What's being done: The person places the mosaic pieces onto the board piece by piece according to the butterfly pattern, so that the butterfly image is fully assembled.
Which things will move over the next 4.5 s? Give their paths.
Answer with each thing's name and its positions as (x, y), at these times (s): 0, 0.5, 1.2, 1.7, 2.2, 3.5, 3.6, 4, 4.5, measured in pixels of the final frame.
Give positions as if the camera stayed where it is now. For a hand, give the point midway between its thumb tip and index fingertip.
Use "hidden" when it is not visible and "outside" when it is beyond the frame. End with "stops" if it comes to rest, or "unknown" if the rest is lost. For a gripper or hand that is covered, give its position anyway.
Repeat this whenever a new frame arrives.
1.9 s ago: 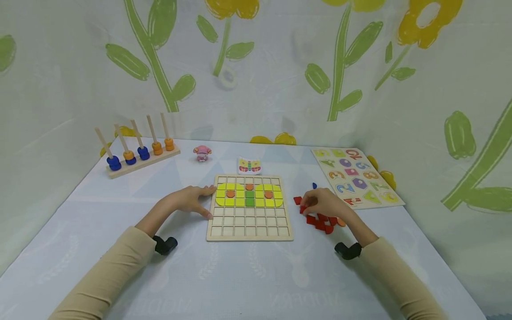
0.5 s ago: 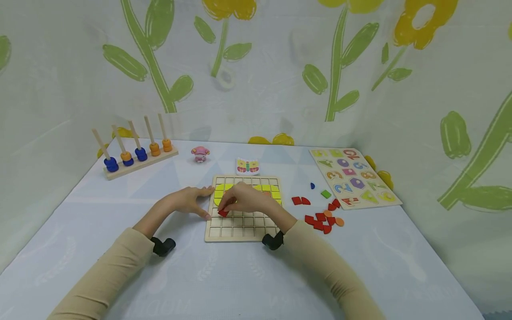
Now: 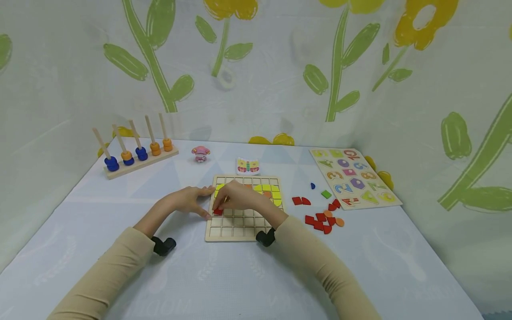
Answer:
red square mosaic tile: (297, 201) (297, 201) (297, 201) (297, 201) (297, 201) (298, 207) (297, 208) (286, 206) (264, 209)
right hand: (213, 211) (214, 213) (228, 213) (262, 212) (293, 206) (296, 208) (295, 207) (283, 204) (261, 207)

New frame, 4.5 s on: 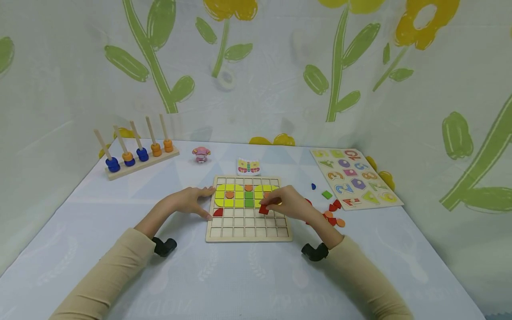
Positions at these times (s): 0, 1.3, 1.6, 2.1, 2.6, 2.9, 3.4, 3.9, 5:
red square mosaic tile: (264, 210) (228, 212) stops
red square mosaic tile: (310, 221) (310, 221) (310, 221) (310, 221) (310, 221) (310, 221) (310, 221) (310, 219) (271, 214)
right hand: (262, 207) (224, 210) (225, 210) (232, 213) (259, 212) (276, 209) (301, 217) (307, 221) (269, 213)

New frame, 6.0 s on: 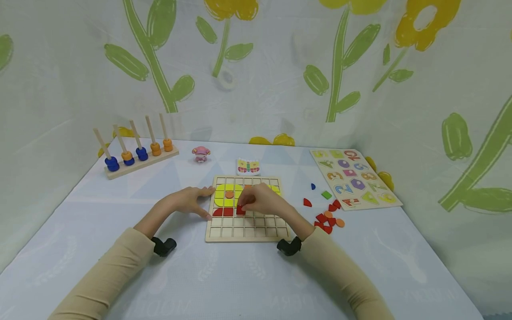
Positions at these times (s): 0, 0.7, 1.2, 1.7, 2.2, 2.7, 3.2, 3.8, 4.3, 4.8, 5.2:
green square mosaic tile: (326, 194) (326, 194) (326, 194) (326, 194) (326, 194) (326, 194) (326, 194) (326, 195) (317, 195) (290, 200) (269, 205)
right hand: (238, 210) (237, 211) (237, 213) (250, 211) (276, 206) (313, 197) (324, 194) (323, 195) (315, 196) (288, 199) (267, 204)

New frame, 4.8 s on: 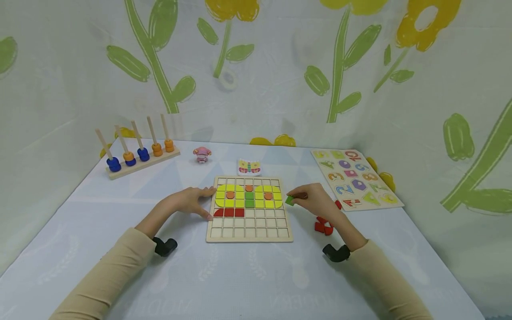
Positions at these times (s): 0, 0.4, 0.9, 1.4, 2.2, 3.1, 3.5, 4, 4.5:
green square mosaic tile: (290, 201) (270, 206) (253, 212) stops
red square mosaic tile: (320, 227) (320, 227) (320, 227) (320, 227) (320, 227) (320, 227) (320, 228) (319, 227) (311, 221)
right hand: (289, 199) (268, 204) (250, 211) (248, 211) (261, 214) (313, 224) (317, 229) (317, 229) (309, 223)

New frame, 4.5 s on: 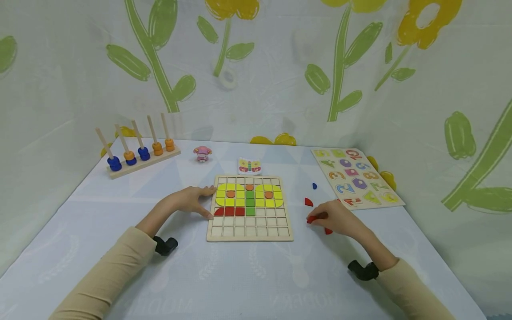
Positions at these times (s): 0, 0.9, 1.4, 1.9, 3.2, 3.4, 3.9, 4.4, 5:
red square mosaic tile: (311, 220) (273, 211) (263, 211) stops
red square mosaic tile: (323, 217) (323, 217) (323, 217) (323, 217) (323, 217) (323, 217) (320, 217) (316, 218) (304, 211)
right hand: (309, 222) (272, 210) (259, 209) (258, 210) (309, 215) (318, 216) (320, 220) (317, 220) (306, 211)

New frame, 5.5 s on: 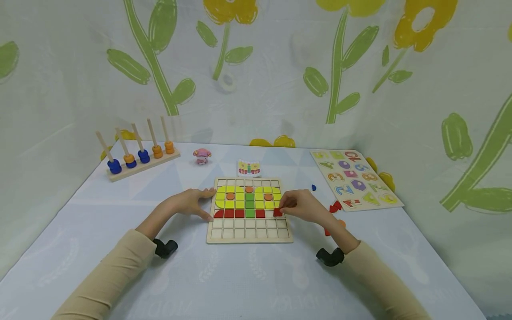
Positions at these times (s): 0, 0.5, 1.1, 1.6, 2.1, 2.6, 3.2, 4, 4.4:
red quarter-circle mosaic tile: (307, 204) (307, 204) (307, 204) (307, 204) (307, 204) (307, 203) (304, 205) (282, 212) (280, 213)
right hand: (279, 211) (271, 212) (272, 215) (289, 207) (308, 204) (304, 204) (302, 202) (279, 209) (276, 211)

